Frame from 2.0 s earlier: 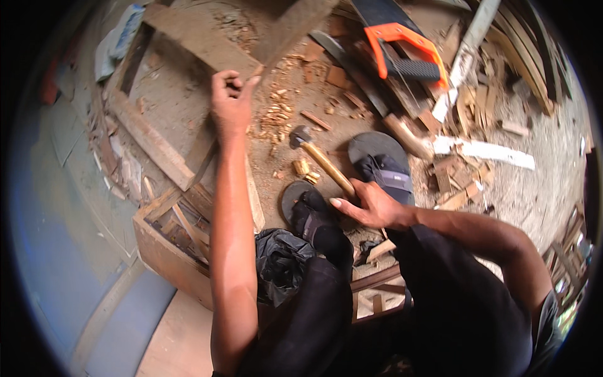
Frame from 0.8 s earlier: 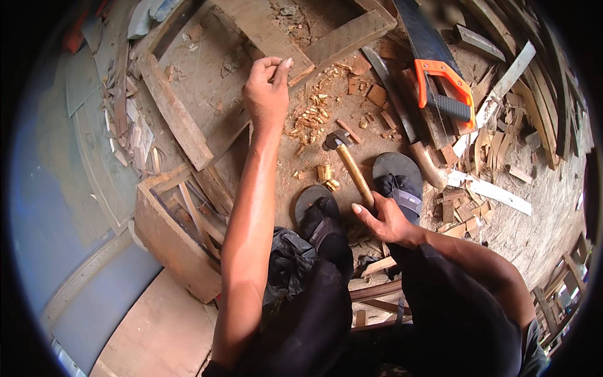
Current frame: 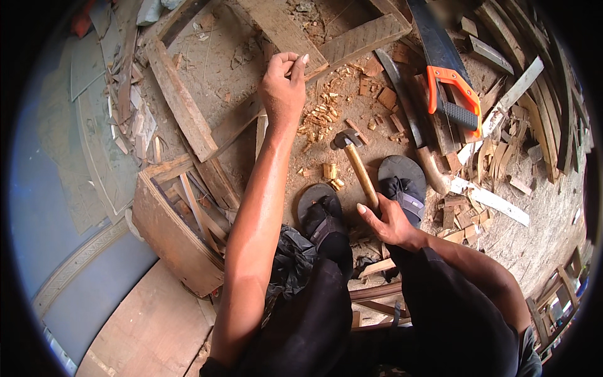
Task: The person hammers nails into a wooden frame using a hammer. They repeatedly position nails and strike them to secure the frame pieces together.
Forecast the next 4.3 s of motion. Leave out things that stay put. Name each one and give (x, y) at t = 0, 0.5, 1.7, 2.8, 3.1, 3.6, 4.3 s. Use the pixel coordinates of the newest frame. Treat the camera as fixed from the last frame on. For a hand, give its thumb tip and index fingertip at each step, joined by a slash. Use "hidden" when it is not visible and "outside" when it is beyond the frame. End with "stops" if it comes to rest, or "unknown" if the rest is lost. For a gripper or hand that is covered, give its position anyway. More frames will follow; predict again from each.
claw hammer with wooden handle: (360, 168) (372, 113) (345, 80) (351, 81) (343, 78) (348, 65) (343, 75)
small metal nail: (305, 58) (308, 62) (311, 64) (318, 65) (311, 64) hidden hidden
left hand: (306, 58)/(296, 60) (311, 62)/(302, 60) (315, 65)/(308, 59) (321, 71)/(313, 64) (313, 64)/(307, 64) (313, 65)/(307, 63) (306, 50)/(304, 68)
right hand: (360, 209)/(372, 211) (374, 162)/(377, 175) (367, 124)/(382, 126) (369, 121)/(385, 129) (364, 117)/(381, 124) stops

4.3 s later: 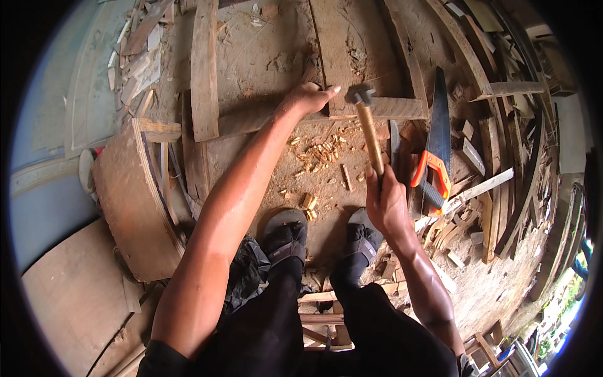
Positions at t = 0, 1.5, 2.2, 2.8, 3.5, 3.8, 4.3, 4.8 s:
claw hammer with wooden handle: (369, 132) (414, 149) (398, 131) (369, 142) (363, 141) (390, 148) (362, 136) (365, 197)
left hand: (338, 90)/(323, 101) (341, 91)/(320, 96) (335, 91)/(317, 98) (354, 93)/(335, 101) (338, 83)/(321, 90) (333, 79)/(315, 88) (333, 81)/(315, 90) (265, 98)/(259, 85)
right hand: (370, 171)/(379, 181) (372, 176)/(380, 172) (371, 173)/(373, 175) (366, 177)/(370, 178) (366, 174)/(369, 178) (370, 172)/(371, 174) (366, 171)/(370, 178) (373, 222)/(385, 209)

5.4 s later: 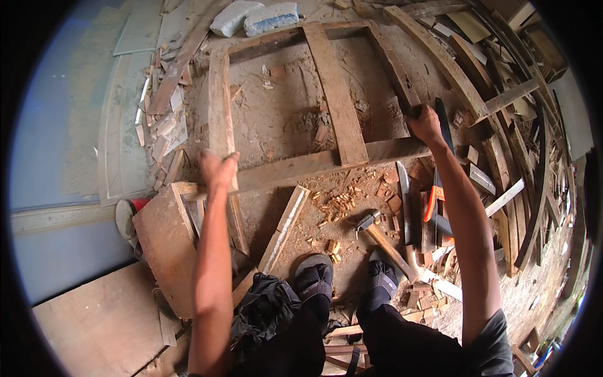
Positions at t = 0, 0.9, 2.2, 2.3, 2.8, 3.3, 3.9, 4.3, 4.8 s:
wooden frame with crosspiece: (334, 91) (349, 115) (322, 140) (330, 141) (324, 119) (295, 112) (298, 123) (294, 120) (313, 112)
short thick wooden plank: (283, 229) (283, 229) (283, 229) (283, 229) (283, 229) (288, 233) (307, 266) (302, 269) (302, 269)
right hand: (401, 114)/(412, 109) (439, 131)/(474, 113) (422, 180)/(409, 182) (421, 197)/(407, 198) (377, 170)/(371, 173) (340, 159)/(329, 164) (352, 172)/(361, 151) (345, 184)/(346, 154) (358, 175)/(358, 152)

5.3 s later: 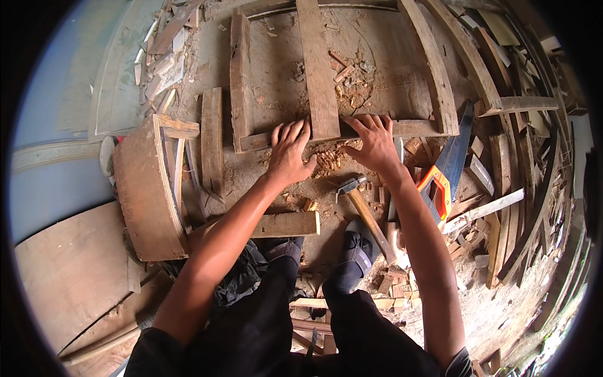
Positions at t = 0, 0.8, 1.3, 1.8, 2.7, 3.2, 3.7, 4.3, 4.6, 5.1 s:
claw hammer with wooden handle: (367, 217) (367, 217) (367, 217) (367, 217) (346, 163) (332, 142) (336, 135) (350, 153) (348, 147) (339, 148)
left hand: (313, 156)/(307, 122) (304, 138)/(310, 126) (316, 117)/(303, 130) (318, 116)/(301, 119) (302, 130)/(321, 107) (300, 128)/(320, 109) (301, 123)/(322, 108) (335, 86)/(331, 86) stops
right hand: (345, 148)/(348, 116) (319, 146)/(346, 108) (329, 126)/(343, 109) (348, 124)/(361, 113) (348, 168)/(354, 169) (338, 152)/(345, 145) (339, 143)/(351, 151) (354, 159)/(352, 160) (356, 159)/(355, 158) (342, 162)/(344, 163)

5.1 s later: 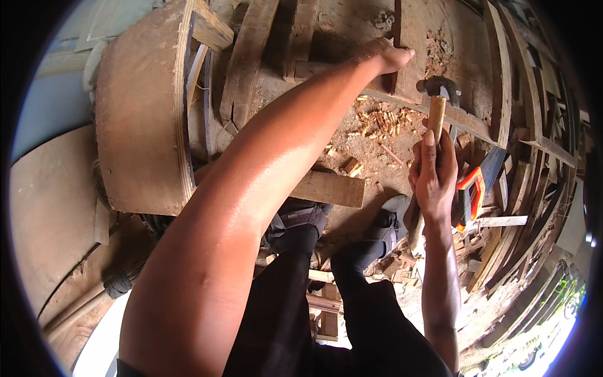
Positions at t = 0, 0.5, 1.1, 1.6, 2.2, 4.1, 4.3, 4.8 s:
claw hammer with wooden handle: (436, 119) (444, 126) (435, 125) (422, 117) (448, 130) (429, 115) (424, 110) (394, 193)
left hand: (414, 54)/(397, 49) (419, 57)/(390, 48) (411, 47)/(396, 48) (410, 48)/(404, 64) (412, 46)/(393, 44) (411, 52)/(392, 41) (404, 48)/(378, 42) (327, 153)/(328, 146)
right hand: (428, 133)/(420, 135) (437, 137)/(428, 138) (431, 131)/(423, 130) (415, 128)/(416, 135) (448, 139)/(429, 142) (422, 131)/(423, 131) (419, 132)/(417, 137) (383, 203)/(379, 201)

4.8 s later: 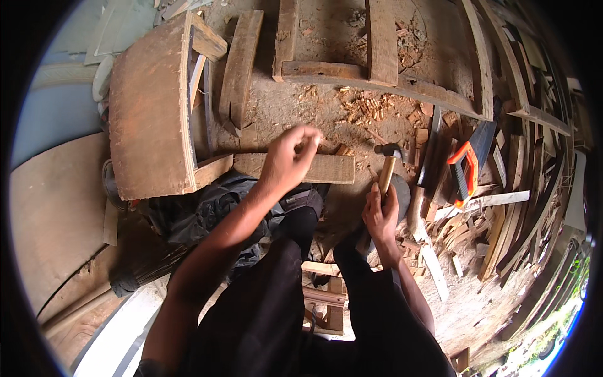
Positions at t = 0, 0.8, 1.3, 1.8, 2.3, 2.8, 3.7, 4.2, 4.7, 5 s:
claw hammer with wooden handle: (386, 174) (402, 92) (409, 82) (396, 95) (385, 112) (382, 159) (368, 201) (348, 206) (353, 214) (358, 210)
left hand: (316, 137)/(317, 133) (374, 27)/(361, 37) (389, 36)/(381, 39) (389, 35)/(382, 37) (388, 36)/(370, 40) (330, 94)/(332, 94) (240, 201)/(237, 189) (237, 199)/(236, 195) (274, 184)/(276, 173) (346, 85)/(352, 74)
right hand: (377, 184)/(373, 185) (399, 114)/(403, 105) (407, 103)/(412, 104) (403, 120)/(411, 112) (387, 137)/(397, 136) (370, 176)/(366, 180) (354, 221)/(363, 216) (342, 230)/(354, 223) (342, 237)/(354, 229) (344, 233)/(352, 219)

